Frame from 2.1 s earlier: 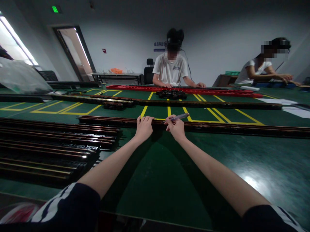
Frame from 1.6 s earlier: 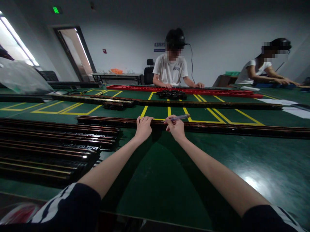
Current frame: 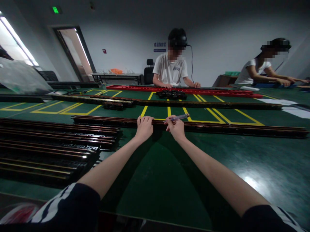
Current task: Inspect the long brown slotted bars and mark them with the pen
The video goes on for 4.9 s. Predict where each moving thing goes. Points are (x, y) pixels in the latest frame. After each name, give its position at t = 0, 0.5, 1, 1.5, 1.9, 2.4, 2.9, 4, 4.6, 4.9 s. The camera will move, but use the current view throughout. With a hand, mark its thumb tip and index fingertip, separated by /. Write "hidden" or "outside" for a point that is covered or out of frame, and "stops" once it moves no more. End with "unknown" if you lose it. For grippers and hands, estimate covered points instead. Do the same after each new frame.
bundle of long brown slotted bars: (192, 126) (190, 126) (190, 126) (190, 127) (189, 127) (189, 127) (188, 126) (183, 126) (180, 126) (181, 126)

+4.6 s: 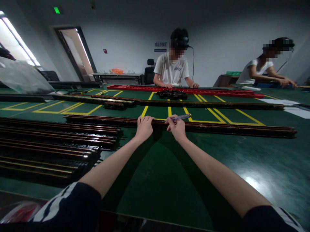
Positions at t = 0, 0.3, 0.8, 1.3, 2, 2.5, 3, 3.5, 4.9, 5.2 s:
left hand: (148, 124)/(156, 119) (150, 124)/(156, 120) (157, 125)/(156, 119) unknown

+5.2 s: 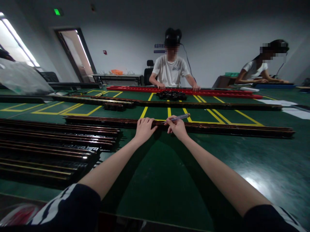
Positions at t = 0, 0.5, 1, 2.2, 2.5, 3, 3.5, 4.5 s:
bundle of long brown slotted bars: (179, 126) (179, 127) (179, 127) (178, 127) (177, 126) (174, 126) (171, 126) (169, 125)

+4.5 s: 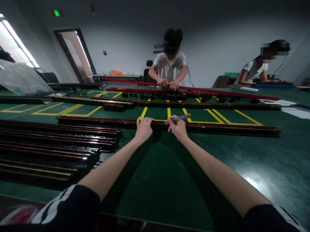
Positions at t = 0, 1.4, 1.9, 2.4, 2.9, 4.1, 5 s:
bundle of long brown slotted bars: (169, 126) (169, 126) (169, 126) (168, 126) (165, 126) (162, 125) (160, 125)
left hand: (148, 126)/(155, 120) (155, 125)/(154, 121) (155, 125)/(154, 121) (154, 125)/(154, 121) (151, 125)/(155, 121) (148, 125)/(153, 120) (154, 126)/(154, 121)

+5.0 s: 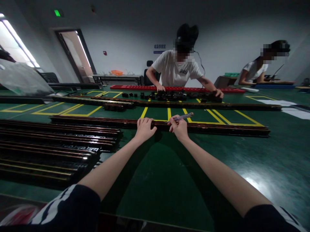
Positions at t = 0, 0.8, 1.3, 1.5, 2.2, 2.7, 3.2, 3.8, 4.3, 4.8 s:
bundle of long brown slotted bars: (160, 125) (160, 125) (158, 125) (157, 125) (156, 125) (156, 125) (152, 124) stops
left hand: (154, 126)/(155, 121) (155, 125)/(154, 121) (153, 125)/(154, 121) (152, 125)/(154, 121) (151, 125)/(155, 121) (151, 125)/(155, 121) (147, 127)/(154, 120) (147, 127)/(154, 121) (150, 126)/(156, 121) (155, 125)/(155, 121)

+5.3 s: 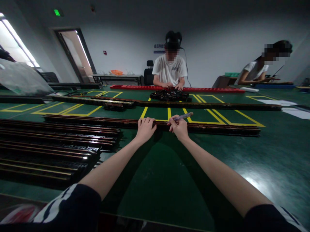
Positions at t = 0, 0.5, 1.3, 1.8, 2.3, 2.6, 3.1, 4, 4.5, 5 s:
bundle of long brown slotted bars: (151, 124) (148, 124) (146, 124) stops
left hand: (155, 124)/(156, 121) (153, 124)/(156, 121) (150, 125)/(155, 120) (148, 126)/(154, 120) (148, 125)/(154, 120) (153, 124)/(155, 120) stops

